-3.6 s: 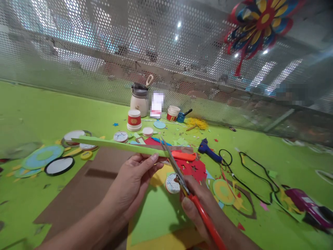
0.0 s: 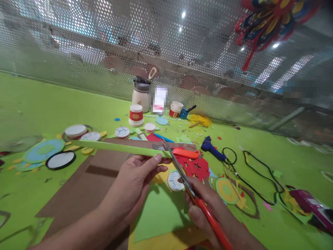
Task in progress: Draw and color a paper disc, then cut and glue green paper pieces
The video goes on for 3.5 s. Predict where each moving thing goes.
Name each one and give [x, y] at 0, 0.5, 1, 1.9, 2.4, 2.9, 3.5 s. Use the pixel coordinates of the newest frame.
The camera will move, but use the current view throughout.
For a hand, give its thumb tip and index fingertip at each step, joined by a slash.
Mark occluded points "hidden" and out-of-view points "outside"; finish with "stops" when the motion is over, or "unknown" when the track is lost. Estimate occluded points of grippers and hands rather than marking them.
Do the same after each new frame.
right hand: [189, 207]/[177, 187] [189, 210]/[178, 190] [192, 212]/[178, 188] [190, 209]/[180, 192] [192, 208]/[178, 191] [190, 215]/[177, 190] unknown

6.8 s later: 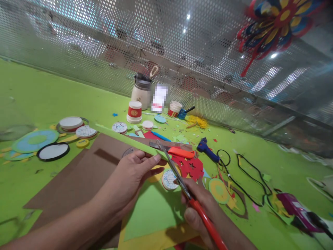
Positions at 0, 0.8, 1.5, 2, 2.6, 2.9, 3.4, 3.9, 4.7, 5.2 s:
green paper strip: [132, 142] [132, 142] [132, 141] [133, 141] [136, 139] [135, 139] [135, 136] [138, 135] [142, 132] [145, 133]
left hand: [165, 156]/[164, 158] [165, 157]/[162, 159] [164, 156]/[163, 158] [163, 155]/[161, 155] [163, 154]/[160, 157] [163, 155]/[159, 158] [162, 152]/[159, 158] [161, 151]/[159, 157] stops

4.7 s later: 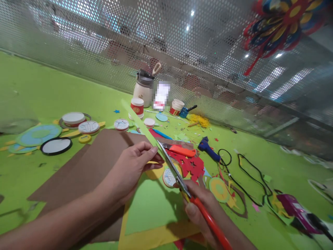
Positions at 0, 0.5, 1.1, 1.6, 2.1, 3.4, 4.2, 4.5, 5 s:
green paper strip: [144, 128] [147, 130] [151, 129] [154, 126] [156, 131] stops
left hand: [161, 148]/[160, 154] [160, 148]/[158, 154] [163, 151]/[159, 157] [168, 156]/[161, 159] stops

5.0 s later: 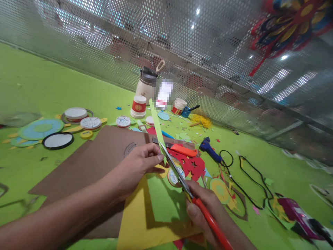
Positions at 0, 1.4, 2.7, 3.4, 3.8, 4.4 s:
left hand: [172, 157]/[163, 160] [168, 150]/[161, 155] [167, 150]/[162, 155] [167, 150]/[162, 156] [167, 152]/[162, 157] [166, 148]/[159, 154]

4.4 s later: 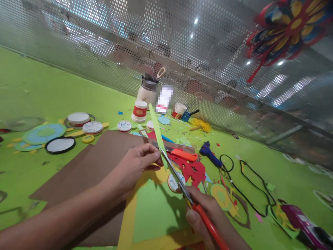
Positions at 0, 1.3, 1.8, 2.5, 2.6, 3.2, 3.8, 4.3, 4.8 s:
green paper strip: [158, 133] [155, 134] [155, 134] [155, 134] [155, 135] [160, 142] [173, 131] [173, 134] [176, 135]
left hand: [167, 152]/[160, 158] [166, 154]/[162, 158] [166, 154]/[163, 158] [166, 154]/[162, 158] [166, 154]/[162, 158] [165, 150]/[159, 153] [164, 151]/[162, 147] [165, 153]/[164, 149] [166, 152]/[166, 149]

